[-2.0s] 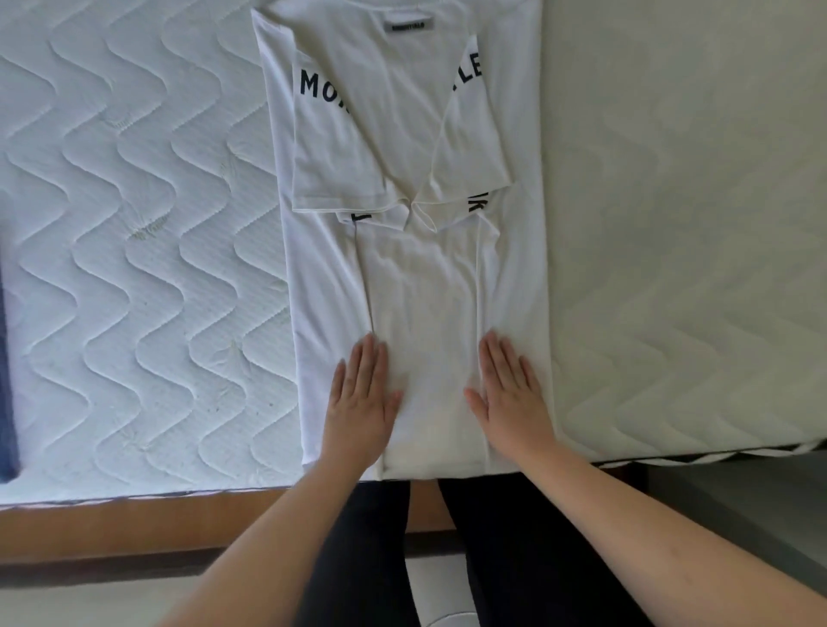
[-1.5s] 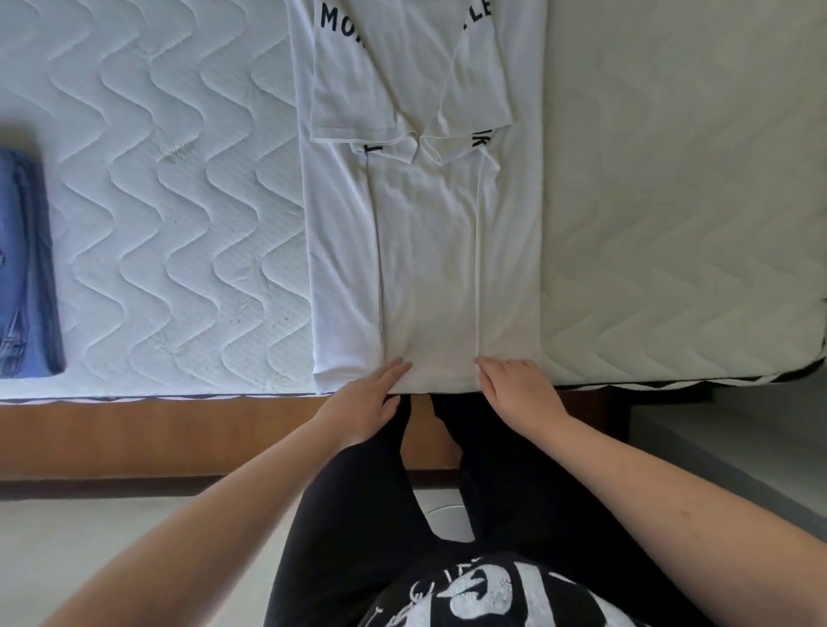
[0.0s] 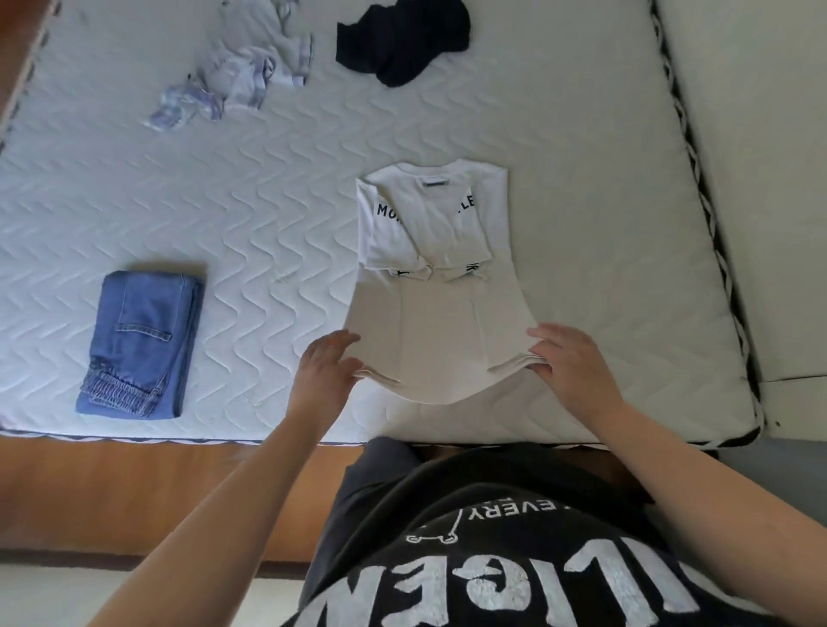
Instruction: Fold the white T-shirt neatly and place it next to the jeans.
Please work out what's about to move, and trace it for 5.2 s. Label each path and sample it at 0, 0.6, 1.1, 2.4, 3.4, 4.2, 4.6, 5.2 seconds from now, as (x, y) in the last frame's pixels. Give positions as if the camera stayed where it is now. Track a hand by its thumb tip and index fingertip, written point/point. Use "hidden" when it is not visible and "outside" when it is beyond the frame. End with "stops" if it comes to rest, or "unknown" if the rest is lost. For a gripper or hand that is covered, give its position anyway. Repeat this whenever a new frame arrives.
white T-shirt with black lettering: (437, 284) (422, 348) (424, 335) (439, 301) (440, 305) (436, 192) (424, 210) (427, 248)
left hand: (356, 378)/(358, 373) (338, 437)/(352, 426) (337, 398)/(358, 396) (376, 235)/(381, 232) (392, 234)/(385, 224) (355, 158)/(351, 152) (350, 241)/(365, 231) (370, 311)/(371, 292)
right hand: (533, 371)/(536, 361) (539, 436)/(533, 421) (518, 394)/(519, 387) (492, 227)/(491, 225) (482, 235)/(492, 223) (506, 153)/(508, 143) (504, 243)/(491, 226) (497, 319)/(495, 300)

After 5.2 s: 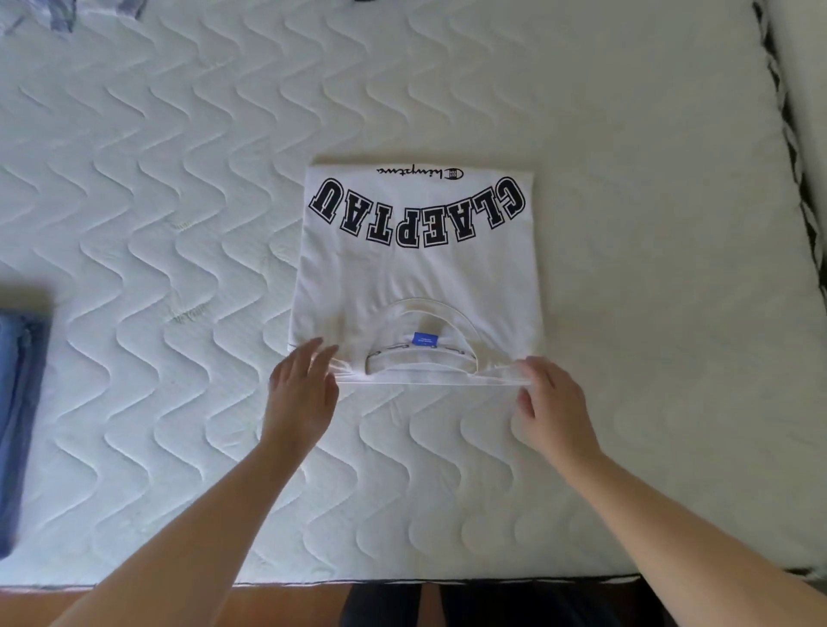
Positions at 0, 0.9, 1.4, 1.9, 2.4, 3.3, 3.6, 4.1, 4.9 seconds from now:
white T-shirt with black lettering: (417, 271) (419, 272) (418, 273) (406, 308) (391, 330) (388, 345) (390, 344) (382, 346) (330, 413)
left hand: (328, 377)/(330, 345) (314, 337)/(301, 351) (314, 350)/(310, 354) (272, 335)/(264, 344) (251, 377)/(261, 372) (330, 481)/(333, 462) (389, 489)/(403, 478) (435, 458)/(432, 462) (334, 529)/(322, 506)
right hand: (527, 393)/(523, 361) (518, 340)/(537, 345) (514, 356)/(518, 368) (456, 430)/(465, 446) (430, 479)/(444, 509) (283, 336)/(256, 321) (276, 337)/(244, 306) (286, 336)/(270, 304) (318, 313)/(310, 295)

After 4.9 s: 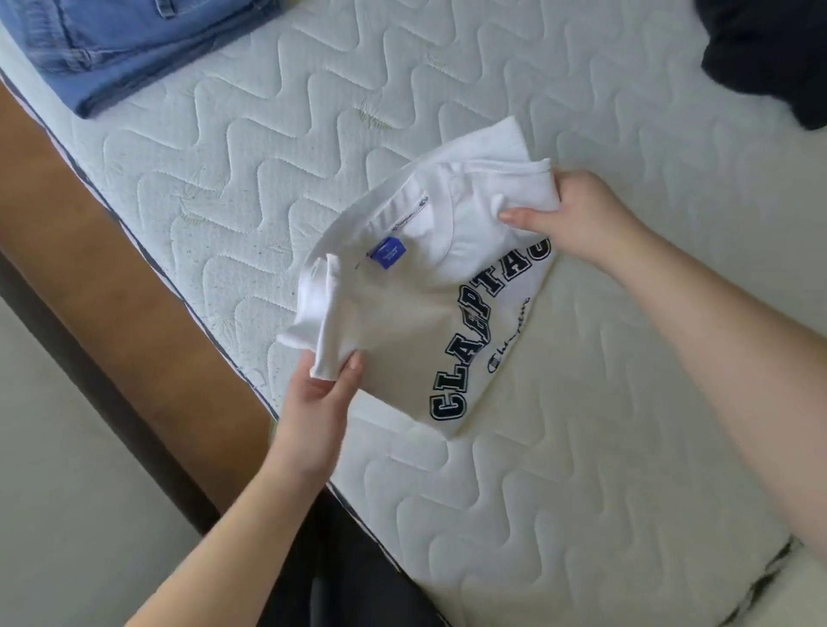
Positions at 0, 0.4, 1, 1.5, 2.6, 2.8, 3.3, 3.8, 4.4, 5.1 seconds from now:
white T-shirt with black lettering: (433, 284) (408, 366) hidden hidden hidden hidden hidden hidden hidden hidden
left hand: (360, 353)/(361, 332) (137, 372)/(176, 341) unknown
right hand: (498, 217)/(503, 201) (604, 369)/(604, 372) unknown

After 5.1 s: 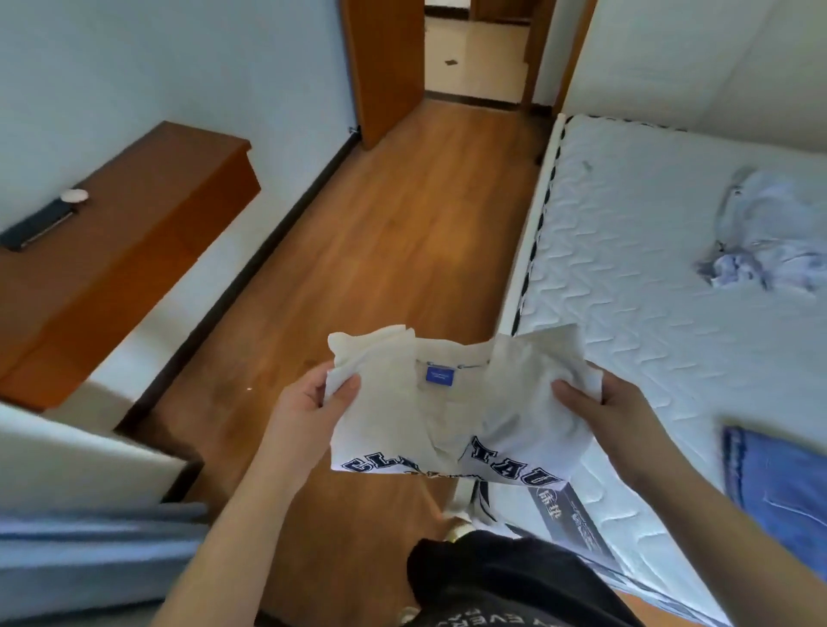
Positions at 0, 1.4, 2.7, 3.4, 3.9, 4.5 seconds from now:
white T-shirt with black lettering: (459, 411) (517, 333) (570, 409) (590, 429) (620, 464) (603, 474)
left hand: (356, 373)/(365, 365) (527, 258)/(536, 263) (605, 354)/(609, 359) (628, 378)/(636, 381) (673, 410)/(668, 408) (694, 434)/(700, 435)
right hand: (554, 381)/(552, 366) (549, 370)/(546, 363) (584, 466)/(592, 456) (605, 498)/(602, 487) (677, 553)/(673, 545) (689, 576)/(690, 578)

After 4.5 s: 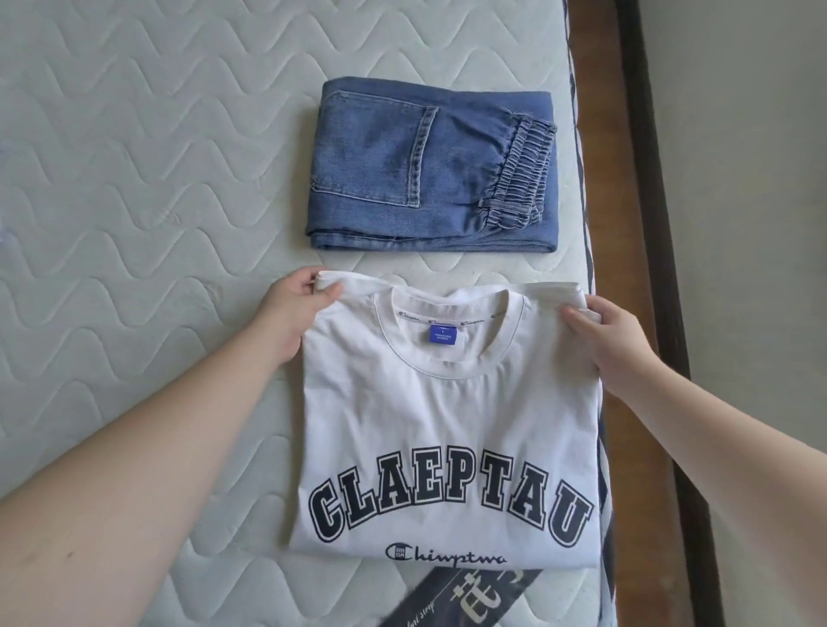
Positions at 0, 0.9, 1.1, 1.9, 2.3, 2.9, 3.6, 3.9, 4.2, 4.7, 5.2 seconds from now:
white T-shirt with black lettering: (450, 420) (445, 395) (445, 395) (446, 424) stops
left hand: (339, 291)/(334, 277) (338, 402)/(333, 399) (336, 484)/(338, 474) (312, 526)/(281, 518) (427, 513)/(408, 462) (372, 393)/(357, 349) (370, 316)/(356, 287) (367, 328)/(345, 291) (360, 322)/(347, 308) (374, 308)/(368, 296) (378, 297)/(371, 279)
right hand: (562, 311)/(558, 306) (547, 414)/(567, 430) (542, 467)/(581, 497) (564, 526)/(597, 523) (450, 510)/(470, 464) (495, 394)/(513, 348) (503, 315)/(508, 281) (503, 322)/(525, 299) (505, 324)/(528, 310) (501, 306)/(513, 298) (501, 298)/(522, 271)

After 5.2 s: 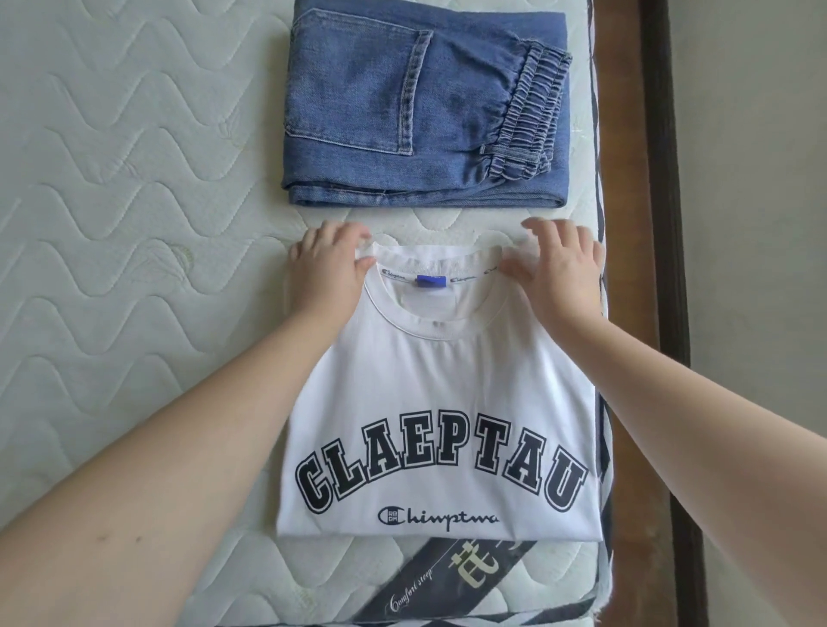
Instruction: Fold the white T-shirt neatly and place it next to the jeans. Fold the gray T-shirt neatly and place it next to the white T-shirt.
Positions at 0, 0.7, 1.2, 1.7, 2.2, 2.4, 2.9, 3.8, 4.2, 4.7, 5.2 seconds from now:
white T-shirt with black lettering: (442, 394) (439, 391) (439, 391) (435, 375) (438, 387) (442, 369) stops
left hand: (367, 259)/(359, 239) (432, 487)/(411, 434) (357, 495)/(338, 442) (300, 477)/(287, 476) (289, 518)/(278, 560) (247, 589)/(253, 615) outside unknown
right hand: (503, 258)/(526, 228) (447, 496)/(465, 447) (508, 489)/(530, 438) (563, 492)/(582, 492) (579, 530)/(591, 562) (597, 610)/(612, 612) outside unknown

